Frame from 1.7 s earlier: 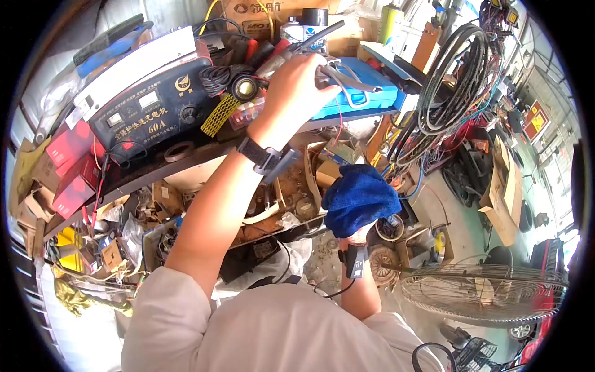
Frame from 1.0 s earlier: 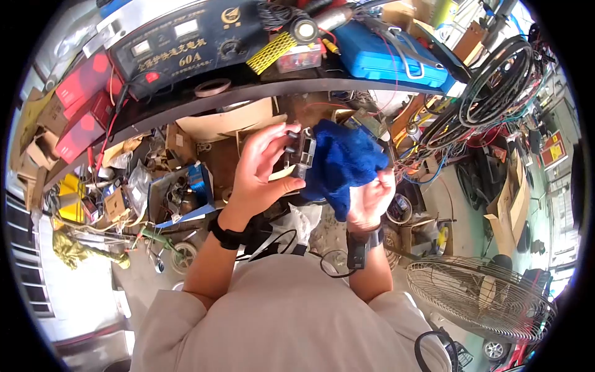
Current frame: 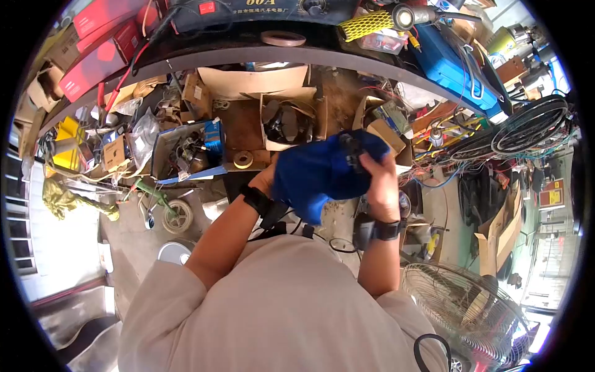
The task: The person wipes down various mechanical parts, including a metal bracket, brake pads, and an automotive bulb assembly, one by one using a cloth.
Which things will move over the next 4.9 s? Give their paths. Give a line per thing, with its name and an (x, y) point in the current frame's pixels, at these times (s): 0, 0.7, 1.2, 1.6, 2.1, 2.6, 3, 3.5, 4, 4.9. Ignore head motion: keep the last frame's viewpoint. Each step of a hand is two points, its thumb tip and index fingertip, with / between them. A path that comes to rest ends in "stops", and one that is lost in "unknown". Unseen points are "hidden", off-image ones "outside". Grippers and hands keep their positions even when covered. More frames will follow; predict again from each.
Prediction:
blue cloth: (321, 172) (311, 150) (303, 155) (306, 149) (313, 146) (308, 151) (309, 153) (304, 148) (300, 146) (314, 152)
left hand: (319, 168)/(330, 155) (306, 144)/(298, 125) (283, 129)/(283, 124) (296, 138)/(296, 125) (307, 142)/(299, 127) (302, 139)/(296, 131) (303, 138)/(295, 131) (298, 139)/(290, 131) (296, 134)/(285, 125) (312, 154)/(300, 136)
right hand: (361, 152)/(359, 137) (336, 144)/(330, 146) (320, 140)/(330, 131) (335, 151)/(342, 138) (319, 150)/(322, 135) (320, 150)/(319, 134) (322, 148)/(319, 137) (311, 142)/(309, 134) (312, 141)/(310, 131) (324, 129)/(317, 137)

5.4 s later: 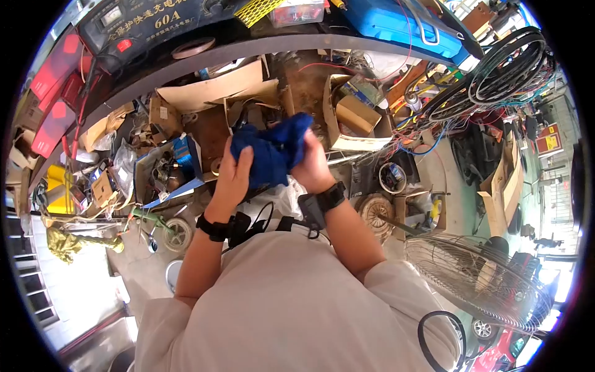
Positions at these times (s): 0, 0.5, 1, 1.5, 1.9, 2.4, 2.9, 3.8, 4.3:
blue cloth: (271, 152) (275, 158) (267, 158) (258, 154) (260, 171) (240, 147) (247, 149) (273, 146) (262, 166)
dark brake pad with metal clip: hidden (286, 148) (262, 131) (240, 117) hidden hidden hidden hidden hidden
left hand: (248, 149)/(243, 135) (263, 162)/(255, 137) (254, 151)/(248, 131) (250, 149)/(240, 136) (247, 168)/(247, 163) (220, 168)/(217, 164) (235, 176)/(232, 171) (228, 165)/(222, 154) (166, 188)/(162, 181)
right hand: (300, 126)/(283, 123) (298, 124)/(287, 129) (283, 140)/(274, 130) (272, 137)/(262, 139) (267, 163)/(266, 156) (261, 131)/(265, 133) (264, 135)/(258, 137) (286, 139)/(278, 130) (269, 157)/(265, 144)

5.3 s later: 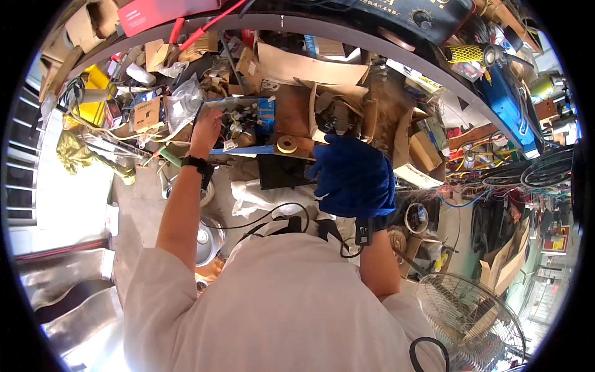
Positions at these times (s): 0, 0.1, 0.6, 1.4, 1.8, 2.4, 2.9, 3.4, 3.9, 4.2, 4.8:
blue cloth: (353, 177) (355, 177) (353, 167) (335, 151) (333, 147) (341, 146) (369, 159) (370, 156) (363, 155) (377, 156) (380, 156)
automotive bulb assembly: hidden hidden hidden (211, 112) (188, 93) (339, 119) (371, 131) (372, 110) (359, 108) (357, 117) (364, 143)
left hand: (218, 121)/(219, 113) (218, 124)/(218, 115) (210, 118)/(207, 117) (204, 98)/(203, 96) (197, 91)/(195, 88) (310, 120)/(310, 101) (334, 147)/(344, 140) (349, 140)/(355, 127) (348, 134)/(355, 124) (365, 139)/(358, 125) (363, 136)/(357, 117)
right hand: (348, 160)/(343, 149) (350, 159)/(345, 149) (341, 147)/(333, 141) (318, 147)/(312, 128) (309, 143)/(308, 125) (325, 128)/(334, 121) (366, 146)/(376, 128) (373, 135)/(363, 132) (372, 132)/(359, 131) (385, 131)/(374, 129) (388, 131)/(368, 127)

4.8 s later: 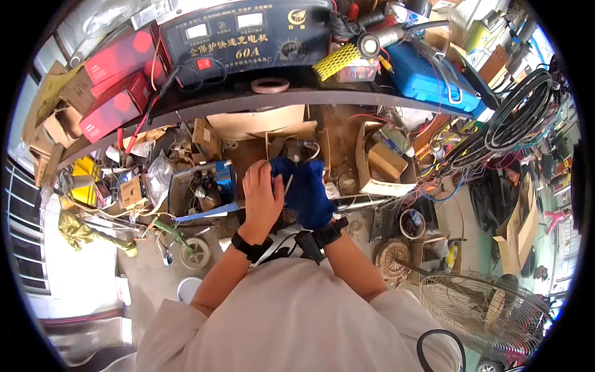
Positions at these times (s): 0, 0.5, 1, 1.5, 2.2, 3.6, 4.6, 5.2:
blue cloth: (305, 191) (310, 197) (332, 187) (324, 188) (314, 198) (344, 214) (354, 208) (300, 209)
automotive bulb assembly: (285, 184) (303, 165) (324, 166) (304, 169) (287, 177) (287, 164) (311, 156) (311, 156)
left hand: (284, 179)/(271, 165) (294, 191)/(286, 182) (300, 202)/(297, 192) (307, 190)/(303, 182) (284, 181)/(278, 183) (294, 171)/(291, 170) (293, 178)/(293, 169) (203, 195)/(195, 187)
right hand: (304, 166)/(287, 169) (311, 172)/(299, 166) (318, 166)/(320, 162) (313, 176)/(315, 161) (308, 175)/(297, 164) (328, 213)/(333, 199) (341, 208)/(341, 193) (286, 212)/(286, 188)

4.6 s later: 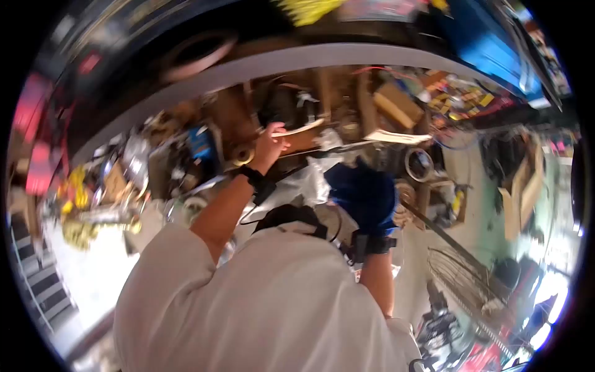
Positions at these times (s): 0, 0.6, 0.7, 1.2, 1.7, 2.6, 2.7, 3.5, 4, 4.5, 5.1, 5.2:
blue cloth: (363, 193) (293, 204) (284, 210) (298, 207) (291, 211) (296, 219) (294, 220) (316, 208) (314, 221) (326, 211) (311, 217) (315, 207)
black cable with metal connectors: hidden (176, 173) (178, 174) (160, 156) (130, 166) (126, 166) (125, 172) (253, 177) (267, 184) (272, 191) (277, 186) (281, 179)
left hand: (283, 138)/(282, 126) (181, 176)/(171, 169) (177, 175)/(169, 170) (147, 166)/(147, 165) (113, 166)/(112, 165) (114, 162)/(111, 160) (111, 163)/(108, 160) (226, 202)/(216, 189) (283, 205)/(277, 184) (267, 203)/(267, 194) (281, 196)/(275, 184) (276, 198)/(272, 186)
right hand: (346, 192)/(346, 173) (275, 207)/(271, 177) (270, 212)/(268, 179) (275, 207)/(277, 180) (265, 213)/(266, 185) (269, 214)/(264, 200) (267, 215)/(262, 202) (317, 184)/(299, 171) (291, 217)/(288, 206) (312, 203)/(313, 194) (317, 187)/(291, 178) (318, 186)/(301, 171)

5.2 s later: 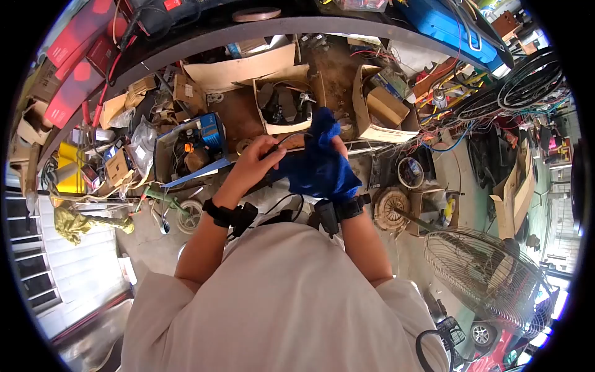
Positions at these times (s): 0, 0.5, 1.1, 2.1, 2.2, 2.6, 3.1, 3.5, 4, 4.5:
blue cloth: (319, 162) (318, 164) (332, 158) (335, 164) (336, 161) (357, 156) (335, 158) (333, 158) (327, 163) (325, 162)
black cable with metal connectors: (290, 137) (286, 129) (310, 153) (292, 142) (299, 134) (311, 163) (318, 148) (323, 136) (331, 120) (313, 124)
left hand: (285, 152)/(281, 146) (281, 141)/(284, 143) (287, 164)/(289, 162) (313, 169)/(315, 156) (312, 174)/(315, 162) (293, 176)/(296, 171) (310, 169)/(310, 163) (310, 177)/(311, 172) (313, 181)/(314, 179) (309, 179)/(310, 176)
right hand: (322, 139)/(307, 132) (304, 154)/(305, 137) (310, 152)/(323, 129) (316, 156)/(316, 137) (317, 154)/(318, 138) (340, 133)/(342, 137) (316, 145)/(321, 138) (310, 144)/(317, 139) (301, 154)/(308, 141) (304, 149)/(308, 137)

